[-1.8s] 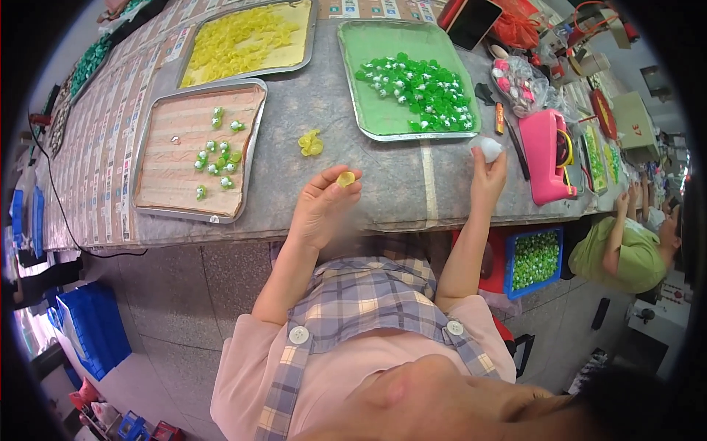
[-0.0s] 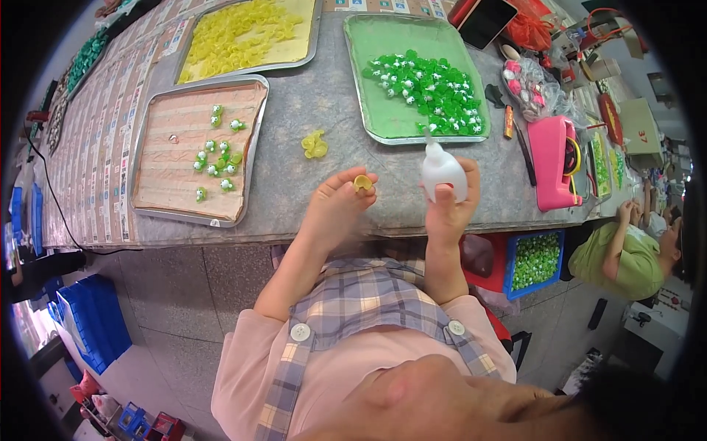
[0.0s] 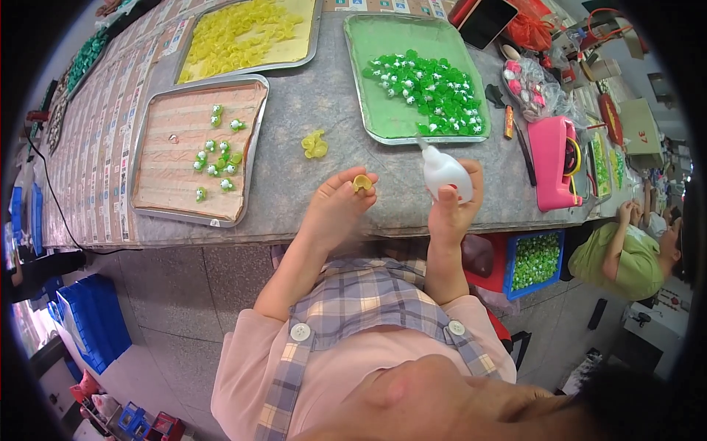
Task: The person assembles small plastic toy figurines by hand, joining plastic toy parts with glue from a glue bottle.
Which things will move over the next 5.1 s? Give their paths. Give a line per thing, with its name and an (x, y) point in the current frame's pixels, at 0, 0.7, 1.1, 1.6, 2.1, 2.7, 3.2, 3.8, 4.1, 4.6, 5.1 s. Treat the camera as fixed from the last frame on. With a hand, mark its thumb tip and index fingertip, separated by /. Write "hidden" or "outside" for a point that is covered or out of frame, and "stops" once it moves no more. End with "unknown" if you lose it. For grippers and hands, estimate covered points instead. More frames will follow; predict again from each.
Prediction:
white plastic glue bottle: (445, 174) (424, 208) (421, 204) (427, 203) (421, 204) (476, 164) (497, 159) stops
yellow plastic toy shell: (362, 183) (360, 183) (360, 184) (358, 181) (359, 179) (355, 177) (350, 174) (351, 179) (354, 176) (360, 176) (355, 178)
green and white toy figurine part: (422, 128) (422, 128) (422, 128) (422, 128) (422, 128) (422, 128) (422, 128) (409, 145) (403, 154) (392, 169) (375, 181)
left hand: (349, 184)/(360, 167) (346, 183)/(360, 168) (346, 185)/(359, 171) (344, 182)/(355, 169) (350, 183)/(355, 166) (345, 181)/(350, 165) (335, 172)/(347, 161) (341, 180)/(349, 165) (338, 174)/(350, 163) (344, 175)/(357, 162) (339, 179)/(351, 164)
right hand: (435, 187)/(446, 164) (409, 216)/(435, 195) (407, 211)/(432, 194) (412, 205)/(436, 194) (407, 207)/(431, 194) (474, 173)/(482, 166) (507, 156)/(528, 152) (414, 125)/(412, 115) (419, 120)/(418, 111) (395, 173)/(393, 160) (383, 187)/(380, 176)

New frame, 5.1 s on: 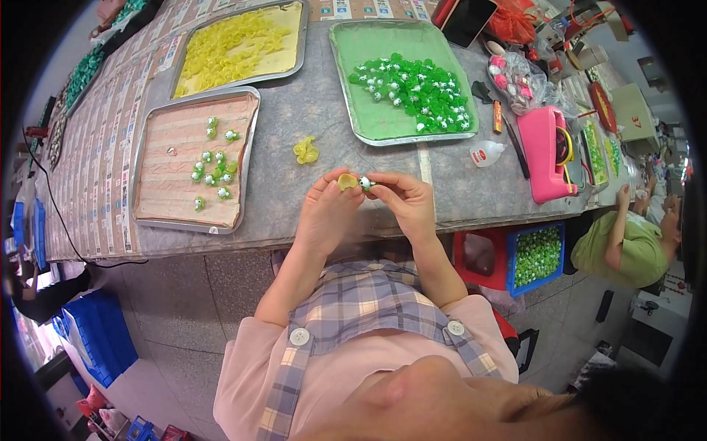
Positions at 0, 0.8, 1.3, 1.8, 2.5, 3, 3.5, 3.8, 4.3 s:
yellow plastic toy shell: (347, 181) (351, 190) (355, 192) (356, 193) (356, 193) (357, 194) (359, 194) stops
left hand: (331, 182)/(343, 168) (351, 198)/(353, 178) (353, 198)/(355, 176) (354, 192)/(356, 173) (353, 191)/(354, 176) (353, 193)/(356, 178) (355, 193)/(360, 178) (357, 195)/(361, 177) (360, 204)/(365, 179)
right hand: (374, 188)/(371, 177) (368, 201)/(367, 190) (364, 199)/(371, 184) (361, 203)/(367, 182) (362, 202)/(367, 183) (361, 205)/(368, 185) (362, 205)/(371, 182) (363, 205)/(374, 183) (369, 207)/(374, 185)

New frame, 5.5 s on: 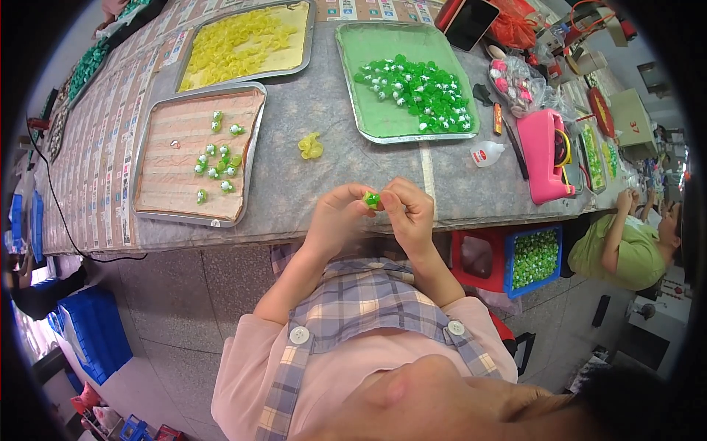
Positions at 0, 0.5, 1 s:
right hand: (379, 193)/(381, 202) (379, 202)/(384, 194) (382, 208)/(389, 200)

